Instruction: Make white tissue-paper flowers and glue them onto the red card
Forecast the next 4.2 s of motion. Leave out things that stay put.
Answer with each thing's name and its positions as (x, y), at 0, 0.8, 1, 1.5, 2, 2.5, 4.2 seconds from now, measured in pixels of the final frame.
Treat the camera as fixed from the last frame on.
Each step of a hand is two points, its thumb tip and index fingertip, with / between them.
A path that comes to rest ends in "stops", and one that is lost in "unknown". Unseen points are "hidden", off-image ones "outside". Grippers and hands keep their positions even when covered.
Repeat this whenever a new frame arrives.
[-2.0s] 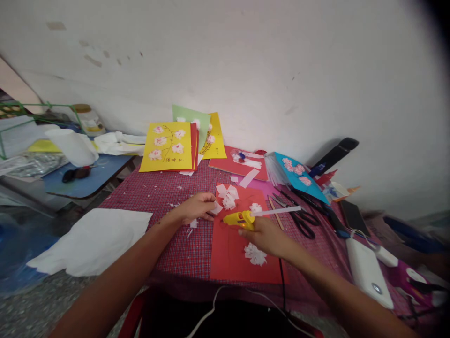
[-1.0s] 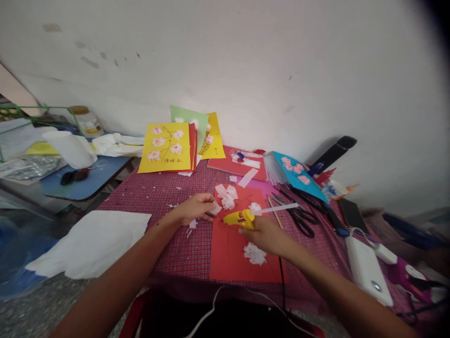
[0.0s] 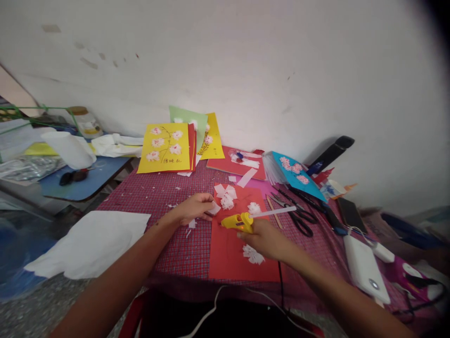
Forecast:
yellow hot glue gun: (240, 221) (244, 224) (244, 225) (245, 215) (241, 218) (308, 209) (297, 240)
right hand: (241, 235)/(247, 242) (246, 238)/(249, 245) (248, 237)/(246, 240) (246, 229)/(251, 235) (244, 231)/(245, 233) (298, 218)/(302, 229) (274, 203)/(273, 194)

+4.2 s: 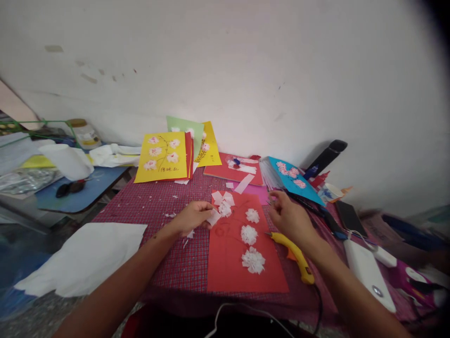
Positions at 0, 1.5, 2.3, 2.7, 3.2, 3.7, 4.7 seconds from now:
thin wooden stick: hidden (240, 236) (253, 229) (250, 230) (241, 213) (241, 210) (235, 215)
small white tissue square: (213, 217) (218, 223) (225, 231) (227, 238) (223, 220) (225, 221) (223, 224)
left hand: (219, 213)/(216, 215) (222, 219)/(223, 222) (226, 235)/(230, 229) (228, 243)/(234, 233) (223, 228)/(230, 217) (221, 224)/(226, 223) (218, 225)/(223, 228)
right hand: (271, 210)/(270, 200) (236, 237)/(229, 231) (248, 227)/(242, 237) (243, 230)/(242, 236) (232, 216)/(231, 223) (233, 213)/(229, 220) (227, 220)/(225, 225)

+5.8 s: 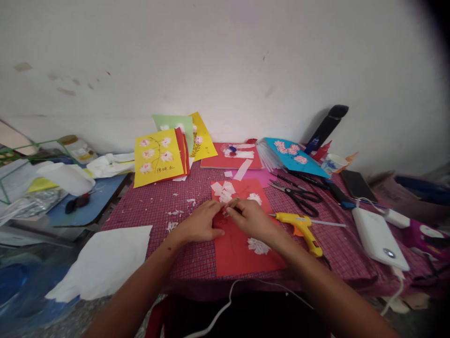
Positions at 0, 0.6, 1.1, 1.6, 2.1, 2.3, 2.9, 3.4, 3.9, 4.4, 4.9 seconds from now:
thin wooden stick: (232, 207) (232, 208) (233, 208) (233, 209) (234, 209) (235, 208) (287, 238) (289, 244) (286, 251) (269, 252) (271, 248)
small white tissue square: hidden hidden hidden hidden hidden hidden hidden (228, 186) (228, 201) (234, 220) (236, 224)
left hand: (221, 232)/(226, 214) (218, 224)/(224, 216) (219, 219)/(223, 218) (223, 218)/(224, 217) (221, 217)/(224, 220) (221, 217)/(223, 221) (213, 210)/(218, 211) (224, 195)/(227, 195) (226, 201)/(226, 205) (235, 219)/(234, 223) (236, 231)/(236, 229)
right hand: (229, 209)/(226, 213) (229, 210)/(226, 215) (229, 211)/(226, 216) (230, 211)/(226, 216) (232, 212)/(228, 216) (233, 211)/(229, 216) (279, 237)/(276, 233) (282, 242)/(278, 238) (272, 243)/(264, 234) (262, 250)/(253, 244) (265, 247)/(257, 239)

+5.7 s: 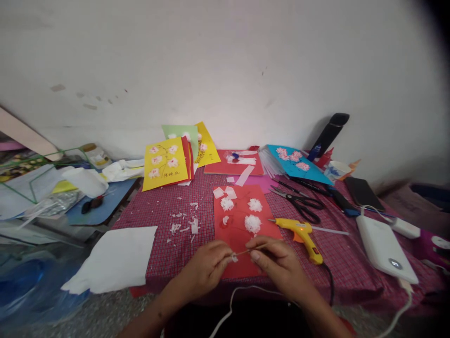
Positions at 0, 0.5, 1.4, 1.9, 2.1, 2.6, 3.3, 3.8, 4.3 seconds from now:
thin wooden stick: (255, 248) (241, 216) (238, 217) (240, 217) (241, 217) (247, 219) (249, 220) (249, 220) (272, 239)
small white tissue square: (234, 257) (229, 225) stops
left hand: (231, 257)/(235, 264) (219, 224)/(226, 223) (220, 226)/(227, 224) (226, 223)/(227, 225) (226, 223)/(226, 225) (226, 222)/(226, 225) (224, 224)/(229, 223) (220, 226)/(228, 220) (217, 210)/(222, 211)
right hand: (252, 252)/(247, 252) (238, 217)/(237, 222) (234, 216)/(231, 221) (234, 220)/(229, 223) (236, 219)/(231, 221) (240, 218)/(236, 220) (240, 218)/(234, 221) (240, 219)/(234, 221) (267, 239)/(260, 234)

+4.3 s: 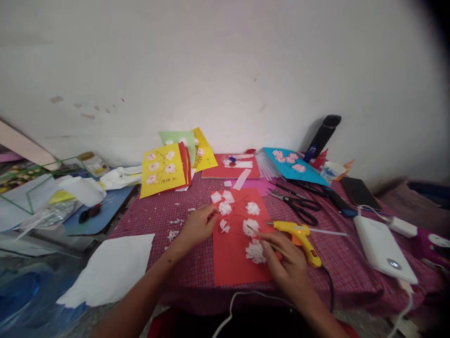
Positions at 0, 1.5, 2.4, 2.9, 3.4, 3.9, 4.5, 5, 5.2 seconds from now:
thin wooden stick: (269, 242) (255, 242) (235, 221) (218, 201) (216, 205) (216, 208) (221, 207) (269, 237) (279, 244)
left hand: (214, 215)/(219, 215) (219, 218)/(213, 223) (222, 227)/(219, 220) (210, 221)/(214, 211) (211, 228)/(217, 225) (214, 226)/(219, 224) (217, 223)/(222, 220) (207, 205)/(211, 205) (210, 198)/(212, 199)
right hand: (264, 243)/(257, 238) (248, 242)/(241, 235) (234, 220)/(229, 227) (214, 204)/(217, 211) (213, 213)/(216, 218) (215, 215)/(217, 221) (217, 211)/(220, 219) (259, 234)/(256, 230) (273, 243)/(270, 240)

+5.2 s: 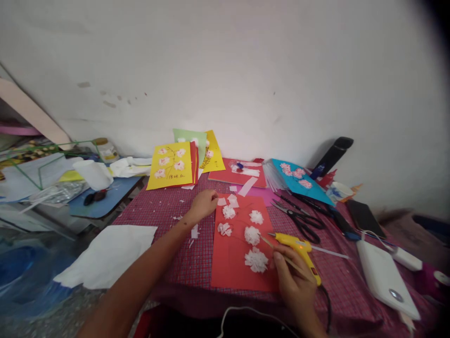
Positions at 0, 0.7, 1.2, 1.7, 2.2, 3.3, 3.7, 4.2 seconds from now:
thin wooden stick: (283, 256) (282, 257) (273, 258) (273, 256) (243, 251) (245, 259) (241, 256) (225, 221)
small white tissue square: (221, 201) (221, 201) (220, 201) (214, 209) (211, 224) (216, 251) (220, 252) (221, 231)
left hand: (216, 199)/(218, 201) (217, 200)/(216, 202) (215, 201)/(215, 203) (209, 207)/(209, 206) (210, 222)/(210, 225) (216, 255)/(215, 257) (217, 251)/(220, 256) (217, 231)/(219, 236)
right hand: (277, 254)/(273, 251) (271, 256)/(267, 251) (265, 256)/(261, 251) (265, 256)/(261, 247) (233, 247)/(225, 241) (239, 255)/(234, 253) (238, 257)/(234, 253) (222, 221)/(222, 227)

